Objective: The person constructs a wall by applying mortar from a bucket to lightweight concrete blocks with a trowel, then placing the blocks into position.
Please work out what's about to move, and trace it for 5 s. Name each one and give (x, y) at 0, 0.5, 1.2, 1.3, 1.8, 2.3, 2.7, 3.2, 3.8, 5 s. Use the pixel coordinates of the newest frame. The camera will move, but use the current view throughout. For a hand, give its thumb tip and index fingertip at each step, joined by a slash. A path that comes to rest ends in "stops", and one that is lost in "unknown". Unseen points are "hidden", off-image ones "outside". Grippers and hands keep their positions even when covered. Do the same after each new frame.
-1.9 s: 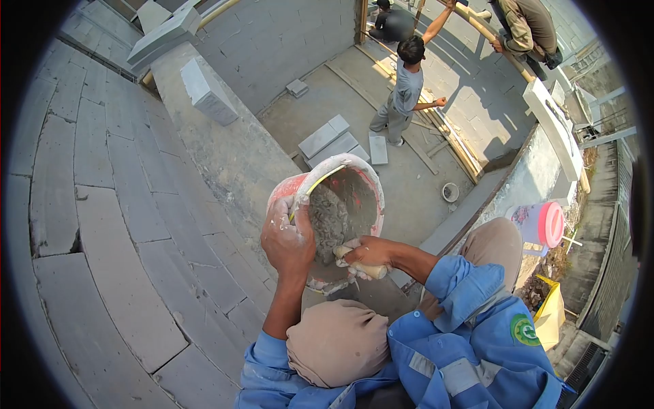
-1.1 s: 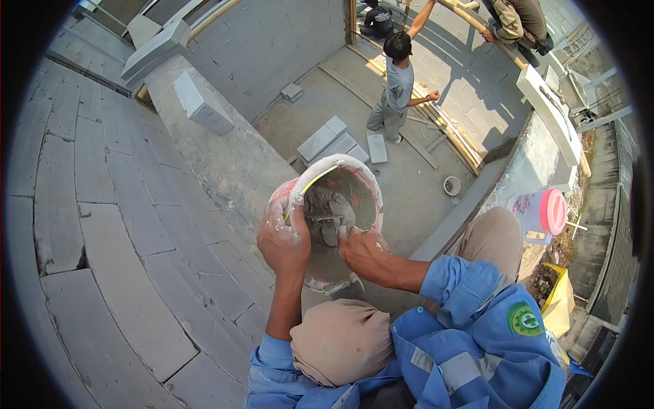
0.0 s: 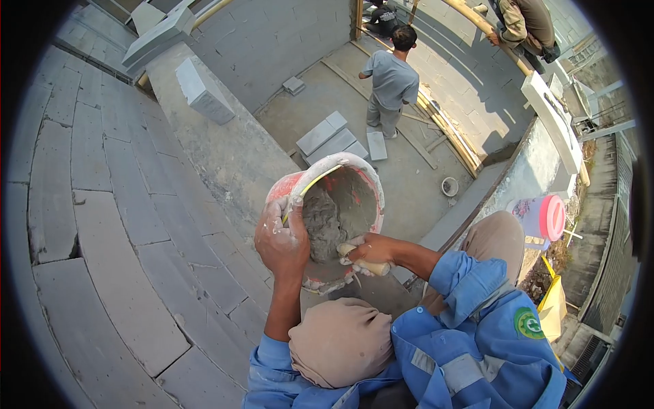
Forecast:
wooden-handled trowel: (342, 251) (347, 219) (353, 205) (353, 209) (347, 232) (349, 237) (348, 239) (345, 195) (376, 203) (351, 234)
right hand: (346, 259)/(345, 260) (366, 247)/(358, 229) (368, 231)/(361, 216) (368, 233)/(360, 215) (370, 251)/(362, 234) (368, 260)/(366, 245) (371, 264)/(363, 248) (359, 215)/(355, 202) (391, 227)/(389, 211) (367, 257)/(362, 240)

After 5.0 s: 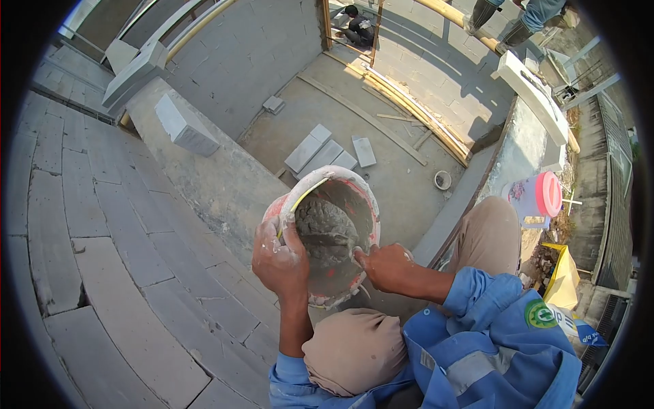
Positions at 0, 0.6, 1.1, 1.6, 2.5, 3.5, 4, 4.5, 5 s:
wooden-handled trowel: (352, 248) (347, 220) (350, 256) (338, 215) (342, 209) (314, 245) (322, 204) (337, 208) (349, 260)
left hand: (288, 222)/(280, 222) (286, 214)/(277, 217) (297, 212)/(288, 212) (285, 221)/(278, 224) (287, 225)/(281, 230) (270, 223)/(269, 228) (268, 220)/(265, 223) (286, 211)/(282, 213) (299, 217)/(292, 219)
right hand: (371, 268)/(364, 252) (367, 238)/(360, 227) (360, 269)/(362, 265) (362, 239)/(352, 223) (357, 227)/(355, 215) (337, 275)/(332, 264) (341, 228)/(337, 216) (363, 235)/(355, 216) (350, 269)/(357, 273)

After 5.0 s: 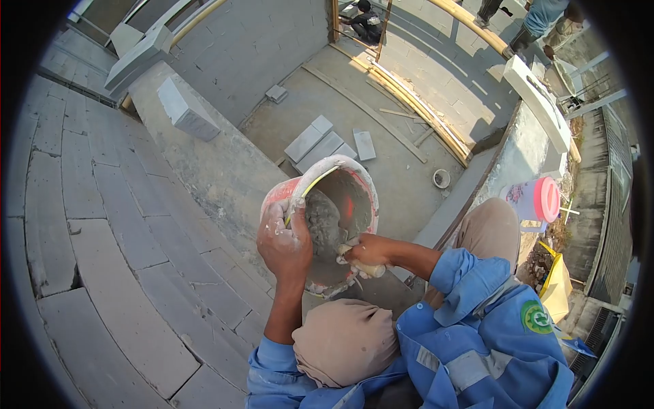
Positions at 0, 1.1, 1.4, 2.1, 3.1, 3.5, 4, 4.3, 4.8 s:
wooden-handled trowel: (343, 251) (346, 243) (346, 206) (348, 195) (345, 218) (348, 244) (348, 213) (342, 254) (348, 218)
left hand: (296, 203)/(289, 205) (289, 205)/(281, 204) (292, 204)/(284, 204) (295, 211)/(288, 215) (283, 205)/(278, 209) (288, 204)/(283, 210) (296, 209)/(291, 217) (298, 211)/(293, 218) (290, 204)/(285, 208)
right hand: (345, 259)/(351, 264) (371, 268)/(356, 247) (367, 232)/(361, 217) (362, 210)/(362, 202) (361, 237)/(357, 225) (369, 264)/(359, 246) (363, 233)/(364, 225) (346, 263)/(344, 266) (368, 240)/(361, 226)

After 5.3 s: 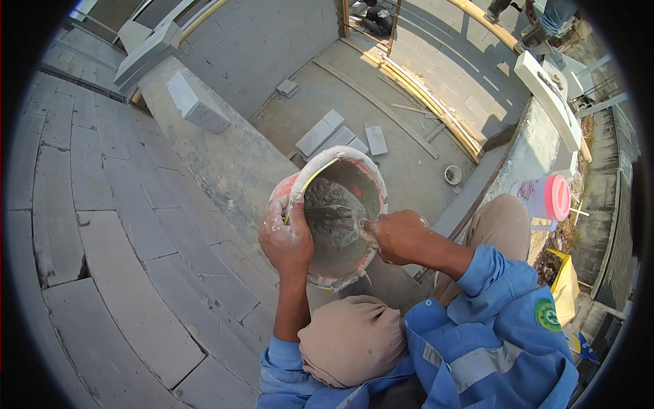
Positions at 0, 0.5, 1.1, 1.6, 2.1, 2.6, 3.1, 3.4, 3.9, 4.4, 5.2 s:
wooden-handled trowel: (359, 224) (333, 229) (318, 241) (326, 189) (360, 197) (338, 247) (352, 219) (356, 233) (360, 223) (349, 223) (340, 242)
left hand: (297, 199)/(293, 207) (291, 193)/(287, 200) (278, 199)/(276, 205) (276, 194)/(273, 198) (283, 201)/(279, 206) (298, 201)/(293, 205) (275, 203)/(273, 209) (285, 200)/(280, 205) (302, 201)/(298, 203) (305, 201)/(301, 207) (296, 201)/(293, 206)
right hand: (384, 244)/(379, 232) (349, 254)/(335, 242) (334, 274)/(330, 265) (349, 210)/(342, 195) (375, 218)/(373, 204) (346, 262)/(344, 262) (376, 242)/(359, 222) (380, 251)/(370, 234) (374, 236)/(375, 226) (365, 248)/(355, 230) (355, 260)/(346, 245)

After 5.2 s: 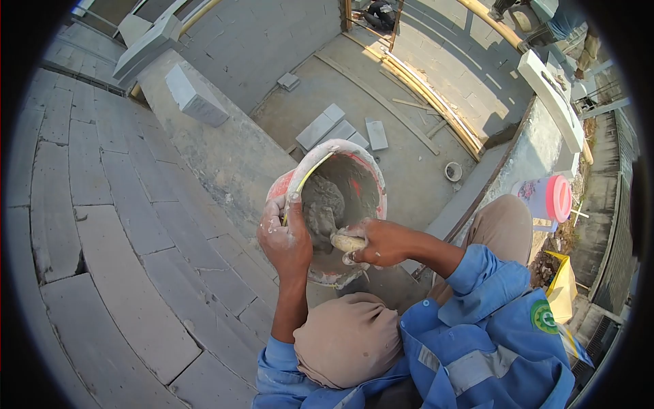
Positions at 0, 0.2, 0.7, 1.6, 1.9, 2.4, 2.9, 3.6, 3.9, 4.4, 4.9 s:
wooden-handled trowel: (337, 238) (339, 196) (346, 242) (350, 235) (335, 231) (353, 221) (330, 221) (341, 241) (330, 204) (357, 204) (337, 238)
left hand: (292, 196)/(290, 201) (289, 197)/(286, 201) (293, 199)/(291, 204) (293, 200)/(291, 205) (285, 203)/(284, 209) (292, 206)/(289, 210) (294, 208)/(289, 210) (275, 199)/(277, 206) (273, 208)/(274, 214) (296, 208)/(290, 211) (294, 208)/(287, 211)
right hand: (352, 257)/(343, 241) (363, 224)/(355, 204) (356, 252)/(362, 250) (360, 250)/(368, 245) (349, 253)/(349, 242) (368, 237)/(368, 228) (335, 243)/(339, 235) (348, 250)/(346, 250) (354, 232)/(345, 212) (374, 218)/(375, 214) (354, 255)/(344, 243)

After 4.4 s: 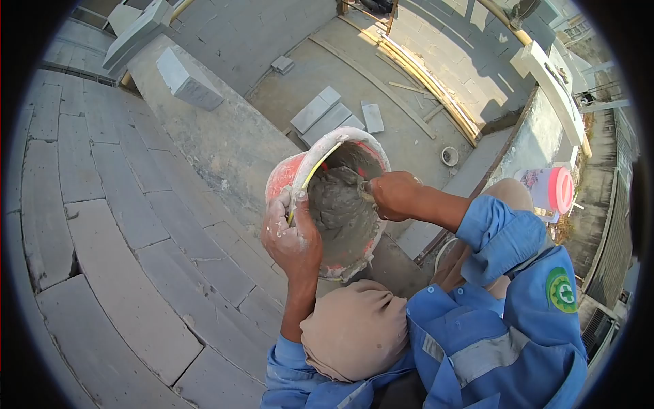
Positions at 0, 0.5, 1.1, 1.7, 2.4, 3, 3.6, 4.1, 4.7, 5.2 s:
red mortar-stained bucket: (329, 201) (333, 203) (334, 202) (336, 203) (331, 200) (319, 191) (264, 372) hidden hidden hidden
wooden-handled trowel: (363, 189) (344, 226) (361, 213) (368, 210) (372, 187) (371, 215) (360, 344) hidden hidden hidden
left hand: (302, 195)/(295, 198) (300, 196)/(292, 198) (298, 189)/(293, 194) (301, 196)/(296, 200) (288, 187)/(282, 190) (301, 203)/(292, 212) (255, 400)/(249, 367) unknown
right hand: (381, 204)/(382, 200) (362, 243)/(350, 230) (386, 235)/(370, 216) (382, 224)/(381, 214) (384, 208)/(380, 195) (392, 246)/(385, 218) (435, 390)/(405, 318) unknown

